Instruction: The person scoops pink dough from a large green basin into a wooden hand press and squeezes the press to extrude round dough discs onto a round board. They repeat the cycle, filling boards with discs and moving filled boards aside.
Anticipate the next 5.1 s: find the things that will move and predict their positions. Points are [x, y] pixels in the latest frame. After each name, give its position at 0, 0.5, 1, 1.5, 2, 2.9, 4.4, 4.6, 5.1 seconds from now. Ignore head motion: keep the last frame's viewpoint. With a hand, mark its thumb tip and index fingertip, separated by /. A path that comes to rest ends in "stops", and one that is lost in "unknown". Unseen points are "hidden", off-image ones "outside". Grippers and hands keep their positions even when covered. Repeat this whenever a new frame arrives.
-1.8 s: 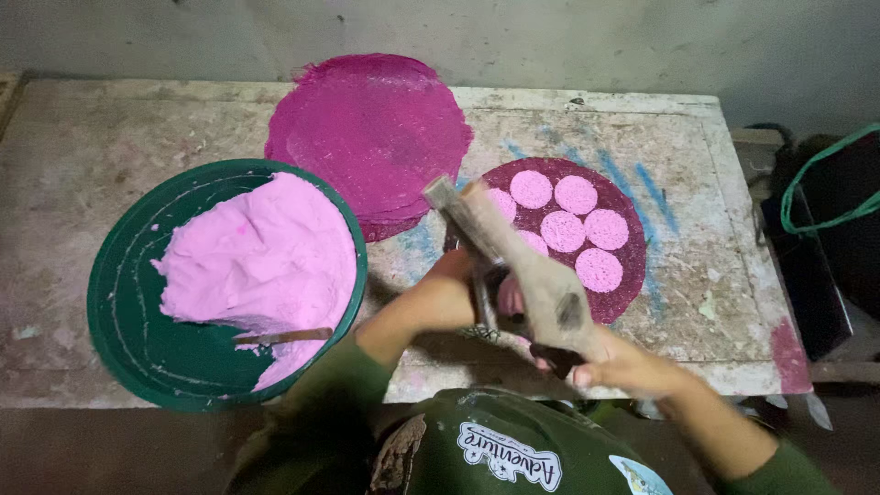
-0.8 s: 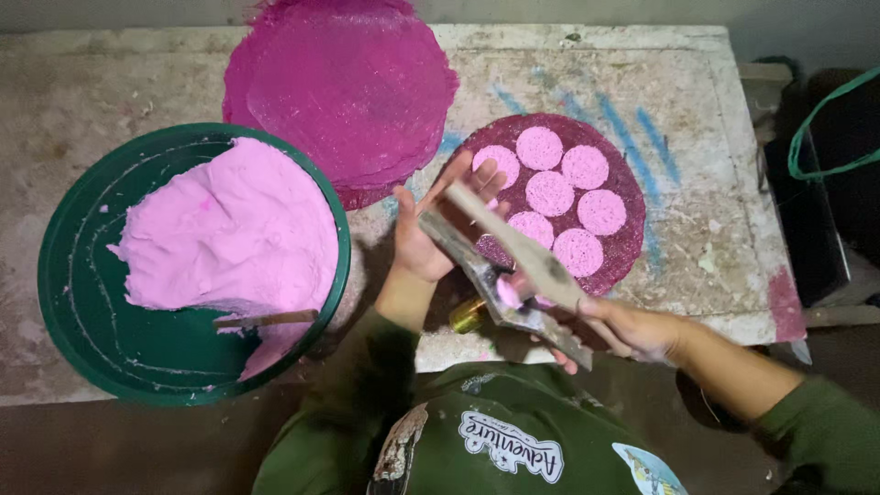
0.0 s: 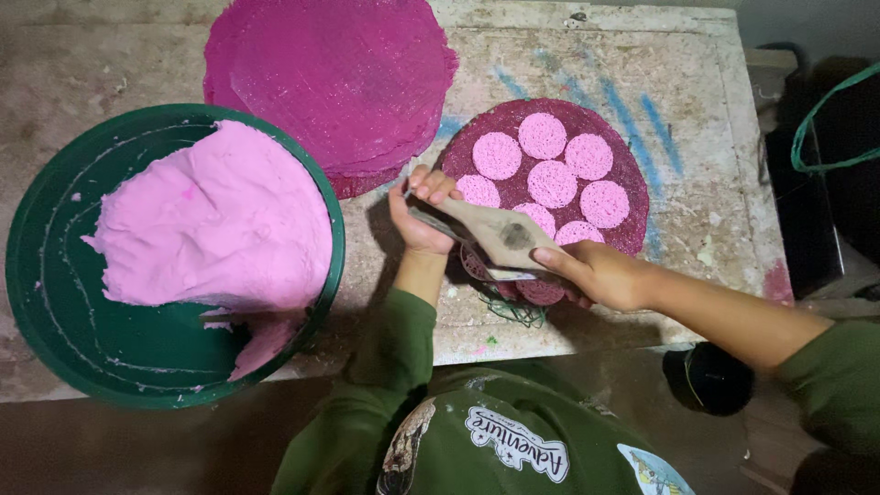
wooden hand press: [500, 239] [491, 222] [507, 219] [484, 228] [645, 238] [340, 134] [374, 132] [374, 132] [372, 103]
small white ring mold: [481, 261] [481, 261] [481, 261] [481, 261] [495, 258] [372, 324] hidden hidden hidden
round dark magenta mesh mat with dough discs: [545, 197] [545, 197] [545, 197] [545, 197] [545, 197] [545, 197] [693, 115] [713, 90] [688, 100]
left hand: [402, 176]/[413, 185] [391, 151]/[405, 162] [409, 156]/[421, 165] [377, 157]/[407, 164] [498, 280]/[465, 219] [389, 335]/[354, 284] [630, 58]/[624, 63] [662, 46]/[651, 40] [430, 97]/[385, 55]
right hand: [540, 250]/[566, 292] [523, 241]/[529, 243] [539, 235]/[561, 258] [529, 249]/[521, 246] [673, 315]/[618, 286] [361, 178]/[376, 151] [831, 63]/[832, 67] [862, 39]/[867, 34] [695, 190]/[699, 176]

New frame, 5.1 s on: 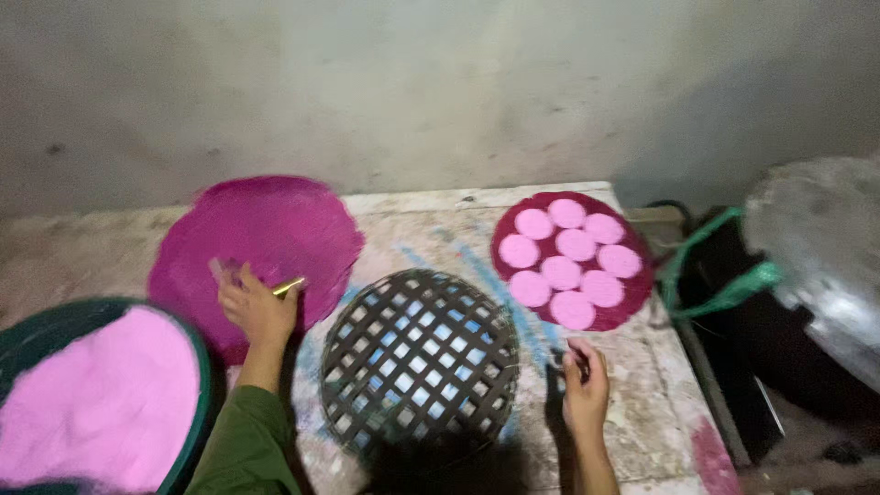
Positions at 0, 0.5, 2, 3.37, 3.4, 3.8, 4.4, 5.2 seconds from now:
wooden hand press: [254, 289] [266, 310] [539, 393] [489, 385] [486, 384] [360, 483] outside outside
green basin of pink dough: [96, 406] [96, 406] [96, 406] [96, 406] [96, 406] [96, 406] [96, 406] [43, 450]
small white ring mold: hidden outside outside [326, 432] [338, 423] [366, 409] stops
round purple-pink mesh mat: [257, 258] [257, 258] [240, 260] [421, 337] stops
left hand: [306, 280]/[262, 253] [274, 338]/[275, 330] [296, 254]/[287, 248] [299, 433]/[291, 434] [311, 423]/[302, 423] outside/[334, 432] outside outside
right hand: [567, 349]/[570, 334] [389, 396]/[383, 378] [513, 462]/[531, 426] [482, 459]/[470, 440] [479, 458]/[467, 440] outside/[407, 493] outside [222, 435]/[199, 417]

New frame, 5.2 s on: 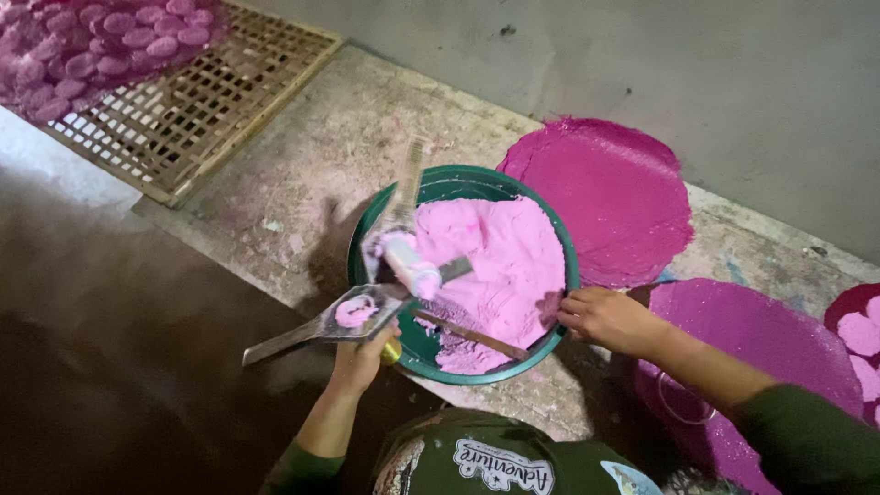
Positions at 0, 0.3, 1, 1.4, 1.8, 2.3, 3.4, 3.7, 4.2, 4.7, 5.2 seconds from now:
wooden hand press: [374, 282] [357, 295] [376, 263] [386, 275] [383, 272] [385, 272] [358, 246] [360, 245] [374, 242] [463, 280] [463, 271]
green basin of pink dough: [463, 274] [468, 273] [476, 268] [485, 272] [474, 267] stops
wooden-handled knife: [473, 336] [473, 336] [473, 336] [473, 336] [473, 336] [473, 336] [448, 270] [468, 308] [505, 335] hidden hidden
left hand: [395, 323]/[396, 316] [381, 329]/[382, 326] [398, 295]/[397, 291] [411, 302]/[408, 292] [408, 295]/[405, 282] [407, 295]/[406, 285] [387, 263]/[388, 263] [389, 265]/[389, 268] [394, 262]/[381, 245] [469, 298]/[466, 264] [468, 295]/[464, 246]
right hand: [577, 341]/[561, 315] [574, 335]/[555, 321] [432, 304]/[437, 257] [439, 283]/[433, 233] [479, 296]/[475, 243] [448, 363]/[425, 307] [474, 279]/[451, 267] [486, 328]/[455, 302] [518, 353]/[497, 331] [501, 309]/[490, 293] [508, 308]/[500, 291]

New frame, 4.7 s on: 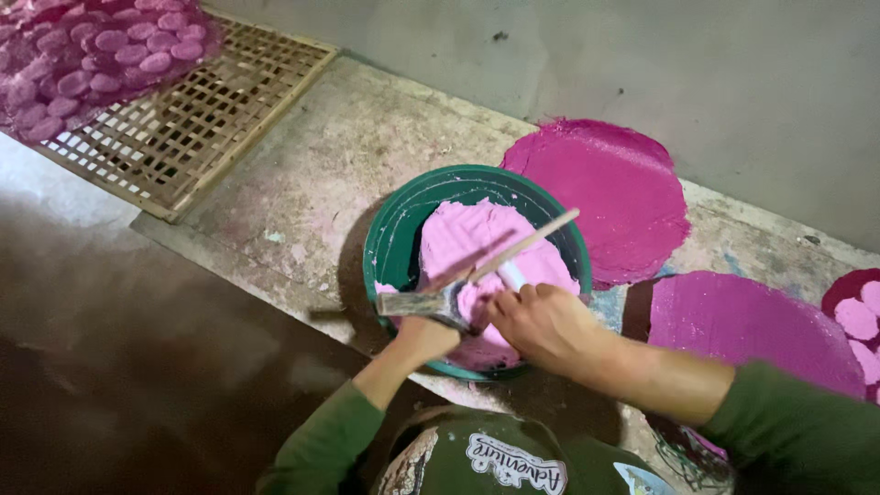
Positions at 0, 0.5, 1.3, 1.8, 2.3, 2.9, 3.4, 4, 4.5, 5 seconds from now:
wooden hand press: [470, 282] [470, 273] [437, 234] [423, 223] [486, 246] [701, 463] [835, 395] [793, 394] [728, 363] [754, 367]
wooden-handled knife: hidden hidden [489, 257] [483, 268] [462, 290] [440, 313] stops
left hand: [477, 300]/[473, 266] [476, 297]/[470, 249] [449, 245]/[427, 202] [442, 239]/[410, 192] [468, 294]/[483, 286] [661, 424]/[663, 408] [786, 387]/[811, 361] [710, 296]/[723, 286] [645, 271]/[656, 278] [675, 271]/[688, 281]
right hand: [512, 308]/[500, 293] [520, 307]/[510, 291] [503, 288]/[487, 245] [497, 290]/[485, 259] [567, 245]/[532, 187] [757, 491]/[815, 494] outside/[801, 444] [877, 445]/[818, 474] [787, 405]/[765, 451] [804, 407]/[791, 437]

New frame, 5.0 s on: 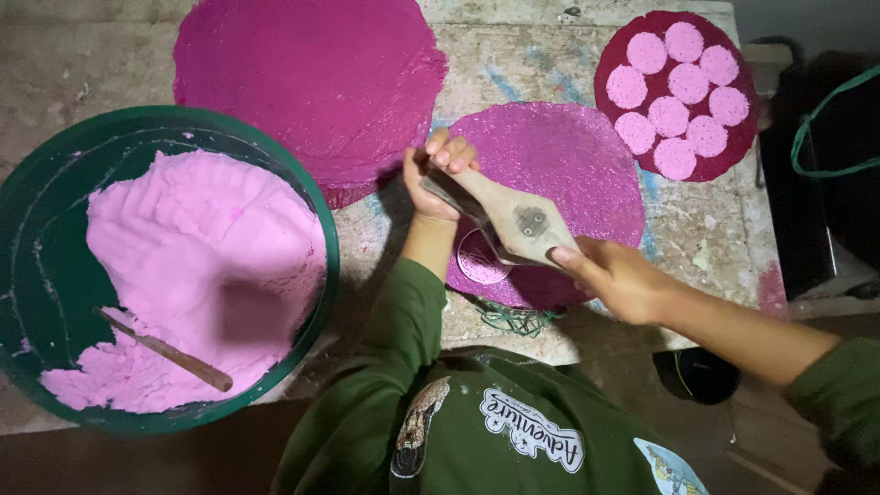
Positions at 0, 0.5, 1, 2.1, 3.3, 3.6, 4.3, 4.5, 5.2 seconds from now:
wooden hand press: [516, 224] [499, 239] [505, 220] [686, 245] [520, 207] [482, 212] [479, 197] [488, 209] [484, 190]
left hand: [411, 151]/[430, 155] [403, 159]/[416, 167] [407, 150]/[421, 156] [440, 207]/[417, 151] [405, 141]/[431, 160] [376, 156]/[394, 173] [381, 141]/[392, 159] [394, 155]/[405, 170] [379, 133]/[402, 146]
right hand: [558, 251]/[568, 269] [542, 258]/[559, 300] [547, 246]/[561, 274] [737, 321]/[657, 266] [567, 224]/[579, 264] [521, 229]/[532, 238] [514, 218]/[527, 217] [525, 224]/[539, 234] [523, 211]/[533, 208]

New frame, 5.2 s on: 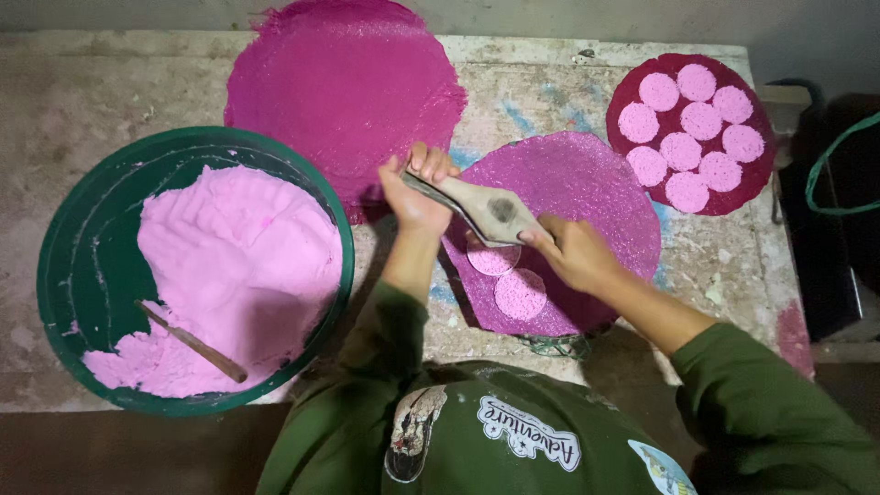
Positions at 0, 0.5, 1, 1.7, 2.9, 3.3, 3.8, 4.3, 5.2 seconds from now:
wooden hand press: [491, 212] [622, 215] [661, 264] [547, 355] [215, 348] [60, 339] [102, 324] [59, 340] [150, 321]
wooden-handled knife: [193, 342] [193, 342] [193, 342] [193, 342] hidden [160, 331] [187, 292] [217, 333] hidden
small white ring mold: [494, 252] [494, 252] [516, 219] [506, 200] stops
left hand: [397, 157]/[417, 169] [467, 262]/[462, 217] [495, 245]/[484, 169] [516, 429]/[529, 340] [196, 398]/[230, 378] [118, 348]/[111, 343] [155, 327]/[154, 323] [82, 332]/[58, 324] [179, 336]/[133, 295]
right hand: [527, 233]/[538, 232] [653, 279]/[616, 275] [691, 302]/[626, 327] [614, 419]/[573, 379] [224, 268]/[172, 279] [209, 347]/[209, 322] [228, 289]/[228, 280] [264, 325]/[229, 319] [175, 359]/[157, 344]

